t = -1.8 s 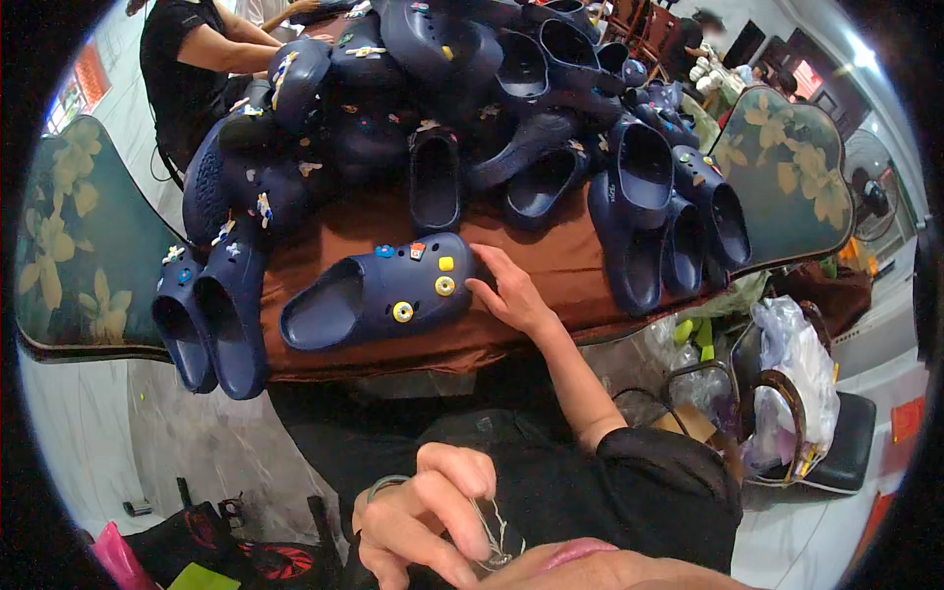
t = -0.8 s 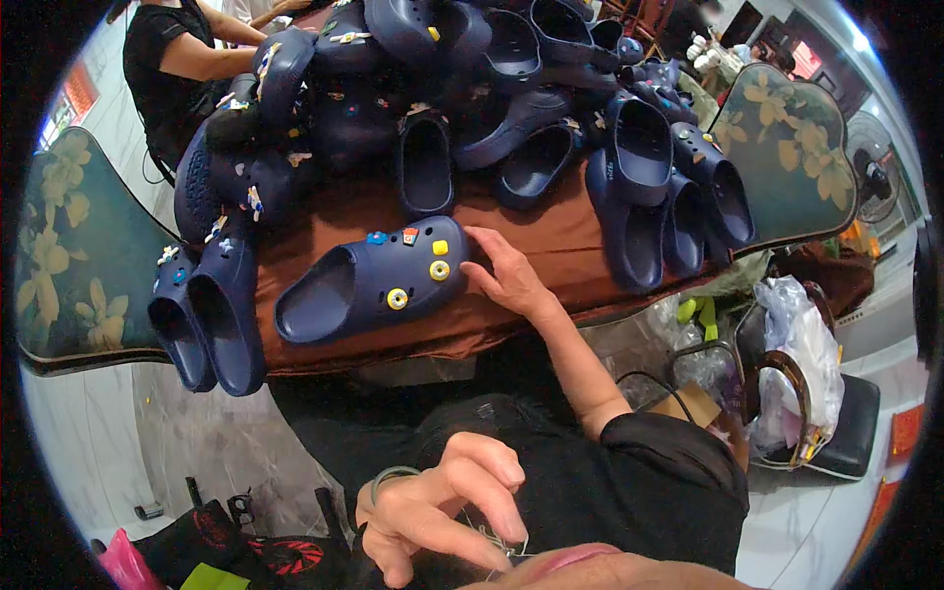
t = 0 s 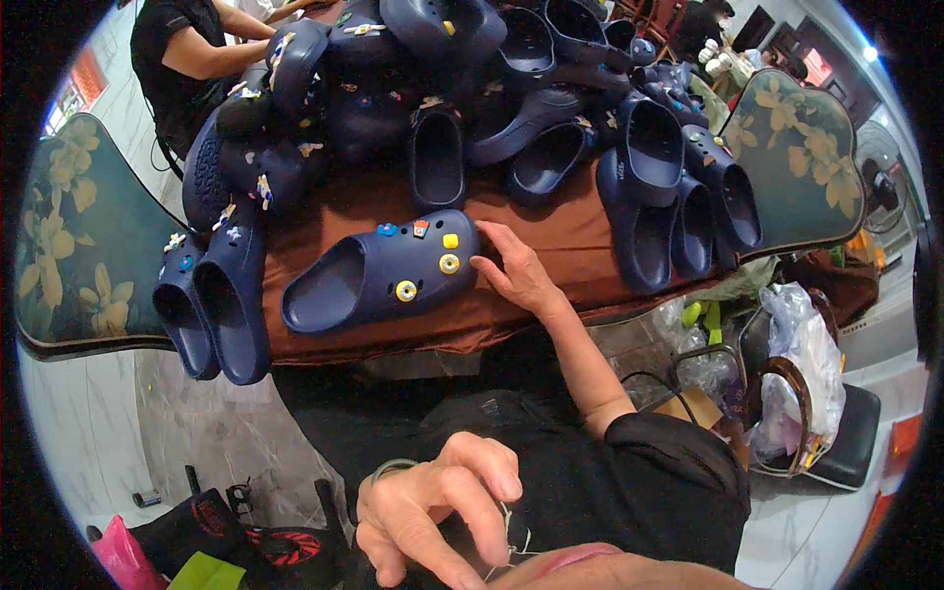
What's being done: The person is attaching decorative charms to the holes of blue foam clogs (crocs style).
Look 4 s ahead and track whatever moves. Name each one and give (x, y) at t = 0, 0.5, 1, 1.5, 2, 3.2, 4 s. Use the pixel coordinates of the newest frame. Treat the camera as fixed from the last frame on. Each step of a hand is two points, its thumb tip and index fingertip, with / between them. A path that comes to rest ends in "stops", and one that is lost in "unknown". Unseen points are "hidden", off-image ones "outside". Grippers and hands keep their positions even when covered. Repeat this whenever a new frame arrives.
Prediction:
blue flower charm: (386, 229) (386, 229) (386, 229) (386, 229) (386, 229) hidden (402, 200)
left hand: (372, 588)/outside (308, 359)/(341, 354) (390, 235)/(396, 256) (396, 242)/(407, 247) (394, 243)/(402, 255) (398, 253)/(401, 254) (400, 257)/(405, 256)
right hand: (474, 261)/(479, 222) (474, 259)/(478, 222) (477, 260)/(484, 221) (417, 240)/(410, 220) (407, 219)/(417, 217) (386, 216)/(385, 218) (411, 183)/(399, 196)

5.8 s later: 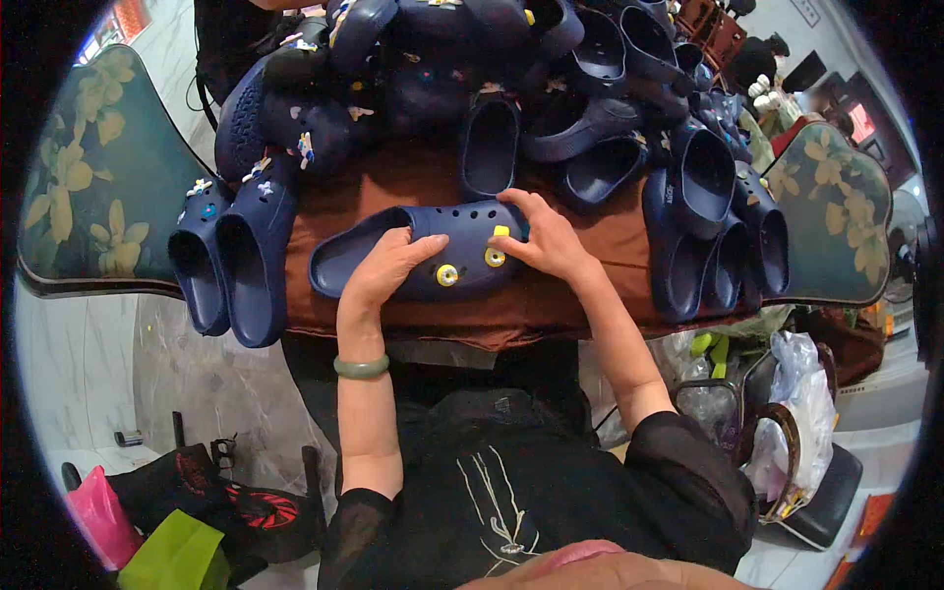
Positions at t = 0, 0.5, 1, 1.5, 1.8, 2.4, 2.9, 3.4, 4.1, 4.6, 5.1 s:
yellow square charm: (501, 232) (504, 229) hidden hidden hidden (511, 218) (518, 220) hidden hidden (589, 243) hidden
right hand: (494, 233)/(508, 198) (489, 232)/(510, 209) (494, 222)/(510, 210) (488, 217)/(508, 213) (486, 223)/(510, 215) (517, 220)/(512, 204) (515, 217)/(511, 208) (523, 205)/(527, 205) (527, 251)/(527, 236) (600, 225)/(589, 228) (487, 272)/(493, 237)

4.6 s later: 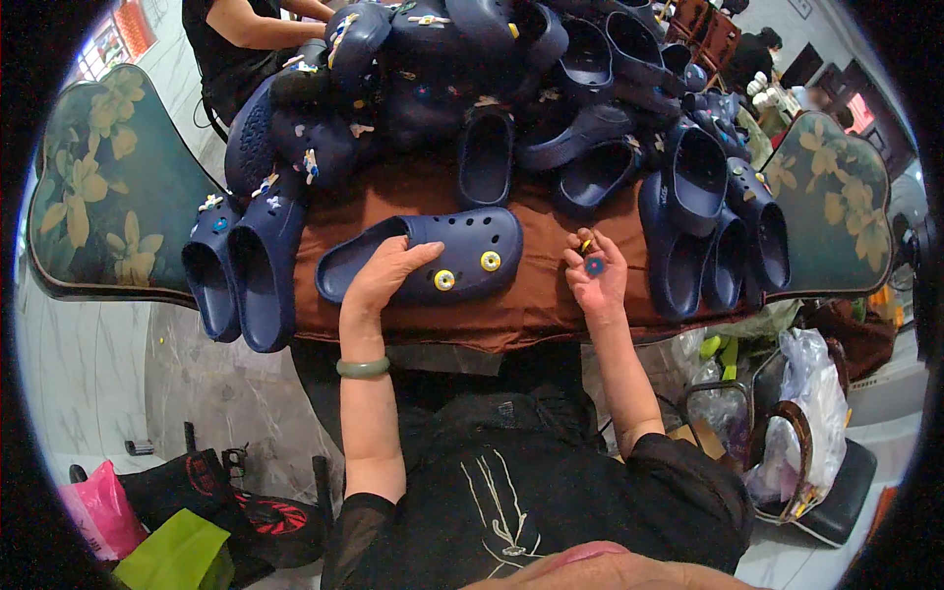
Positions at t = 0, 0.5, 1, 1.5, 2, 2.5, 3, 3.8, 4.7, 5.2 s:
blue flower charm: (594, 267) hidden hidden hidden hidden hidden (566, 262) stops
yellow square charm: (586, 246) hidden hidden hidden hidden hidden (554, 248) stops
round yellow and white charm: (490, 261) (490, 261) (489, 259) (487, 235) (559, 243) (552, 241) (544, 239) stops
right hand: (597, 229)/(586, 232) (487, 277)/(491, 243) (486, 267)/(492, 244) (490, 224)/(492, 224) (548, 234)/(555, 224) (510, 261)/(513, 247) (447, 276)/(443, 239) (446, 290)/(448, 267) (443, 287)/(446, 268) (451, 282)/(450, 267)

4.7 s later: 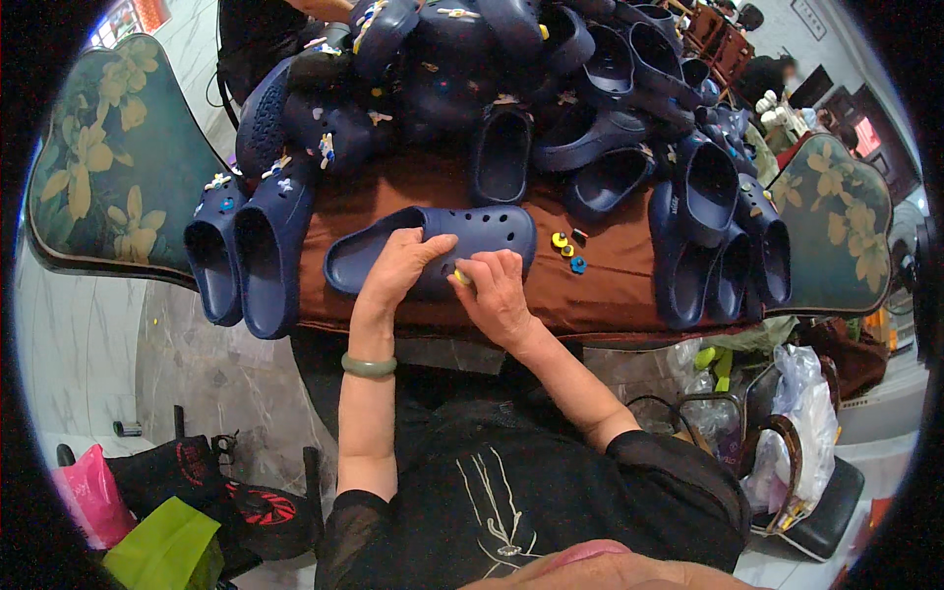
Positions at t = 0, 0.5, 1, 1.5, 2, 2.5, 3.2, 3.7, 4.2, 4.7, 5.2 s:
blue flower charm: (578, 265) (578, 265) (578, 265) (578, 265) (578, 265) (578, 265) (578, 265) (578, 265) (578, 265) (525, 251) (498, 253)
round yellow and white charm: (559, 240) (559, 240) (559, 240) (559, 240) (518, 253) hidden hidden hidden (465, 263) stops
round yellow and white charm: (460, 276) (465, 273) (566, 262) (587, 261) (605, 261) stops
left hand: (452, 236)/(448, 251) (454, 237)/(456, 243) (458, 237)/(463, 248) (455, 232)/(462, 245) (458, 229)/(468, 242) (474, 259)/(468, 249) (473, 264)/(468, 257) (468, 266)/(462, 257) (470, 267)/(462, 251) (468, 269)/(462, 251) (474, 267)/(466, 260)
right hand: (455, 281)/(460, 262) (463, 277)/(464, 262) (568, 264)/(572, 252) (579, 253)/(583, 241) (519, 258)/(522, 249) (472, 271)/(482, 260) (473, 275)/(479, 261) (474, 283)/(478, 259) (580, 268)/(589, 259) (527, 260)/(535, 249) (512, 272)/(506, 255)

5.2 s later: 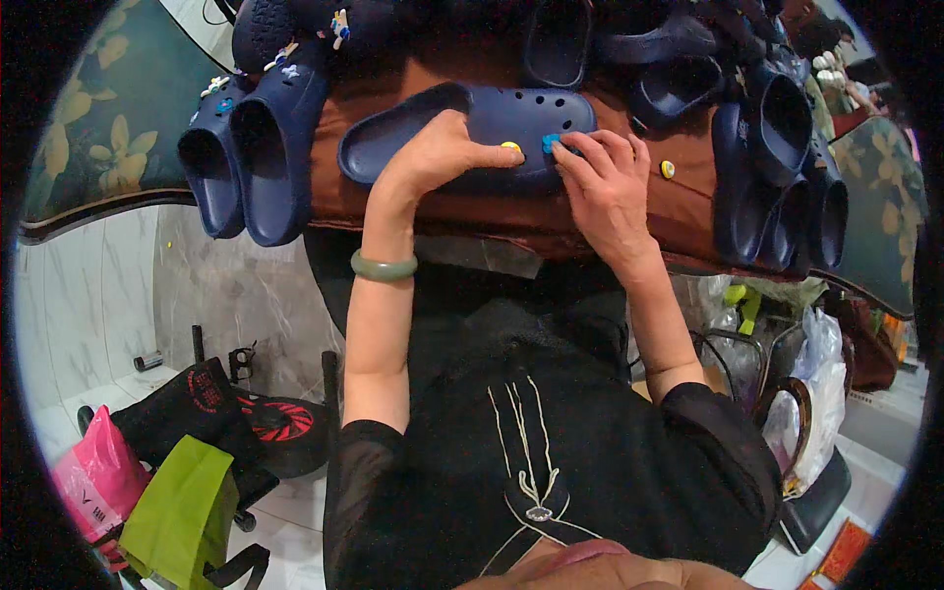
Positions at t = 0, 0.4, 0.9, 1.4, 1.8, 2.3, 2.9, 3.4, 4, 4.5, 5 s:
yellow square charm: (633, 150) (633, 150) (633, 150) (633, 150) (633, 150) (633, 150) (633, 150) (632, 149) (631, 147) (623, 123) (672, 86)
round yellow and white charm: (667, 170) (667, 170) (651, 159) (594, 130) (592, 102) (562, 99) (560, 104) (561, 108) (577, 110) stops
left hand: (520, 157)/(510, 149) (511, 155)/(499, 143) (513, 159)/(503, 139) (520, 157)/(512, 144) (524, 160)/(525, 139) (525, 161)/(522, 139) (525, 161)/(521, 144) (522, 162)/(520, 140) (519, 176)/(509, 160) (517, 187)/(510, 164) (511, 195)/(507, 152)
right hand: (564, 167)/(558, 147) (601, 163)/(604, 148) (647, 159)/(656, 151) (594, 141)/(601, 115) (594, 116)/(595, 91) (569, 97)/(573, 84) (565, 106)/(564, 94) (569, 108)/(570, 94) (634, 150)/(636, 136) (622, 132)/(624, 105) (674, 97)/(661, 68)

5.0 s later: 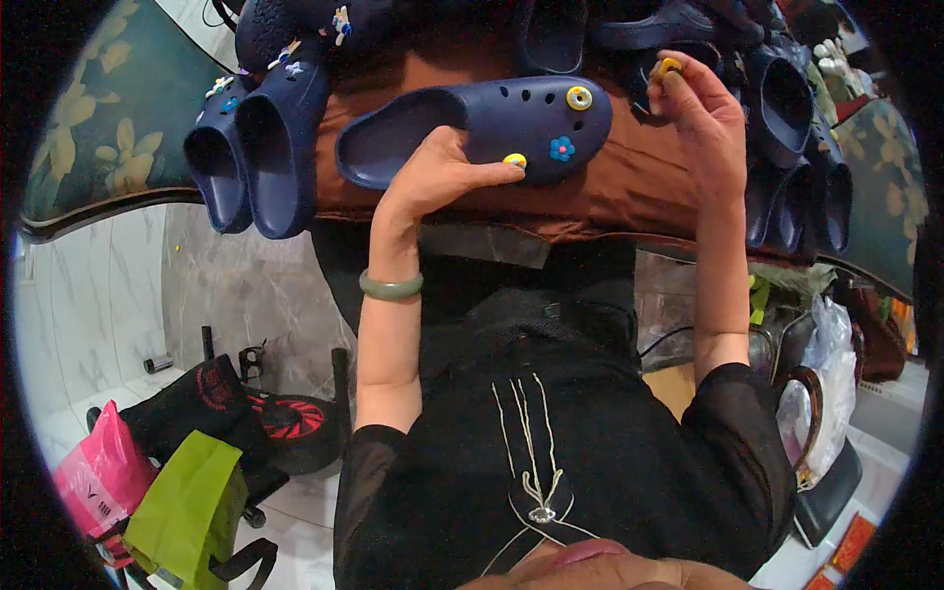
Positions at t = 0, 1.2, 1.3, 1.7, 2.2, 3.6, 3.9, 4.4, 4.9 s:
yellow square charm: (668, 66) (514, 83) (512, 82) (500, 86) (496, 87) (490, 81) stops
left hand: (515, 180)/(510, 139) (520, 164)/(510, 151) (523, 164)/(513, 152) (518, 166)/(487, 159) (522, 148)/(497, 153) (495, 112)/(488, 131) (492, 113)/(494, 120) (493, 123)/(485, 140) (497, 135)/(492, 147)
right hand: (671, 78)/(658, 51) (529, 96)/(524, 79) (525, 96)/(520, 79) (525, 98)/(507, 81) (517, 105)/(505, 81) (515, 95)/(526, 70) (571, 178)/(581, 164) (584, 178)/(589, 164) (629, 118)/(632, 106)

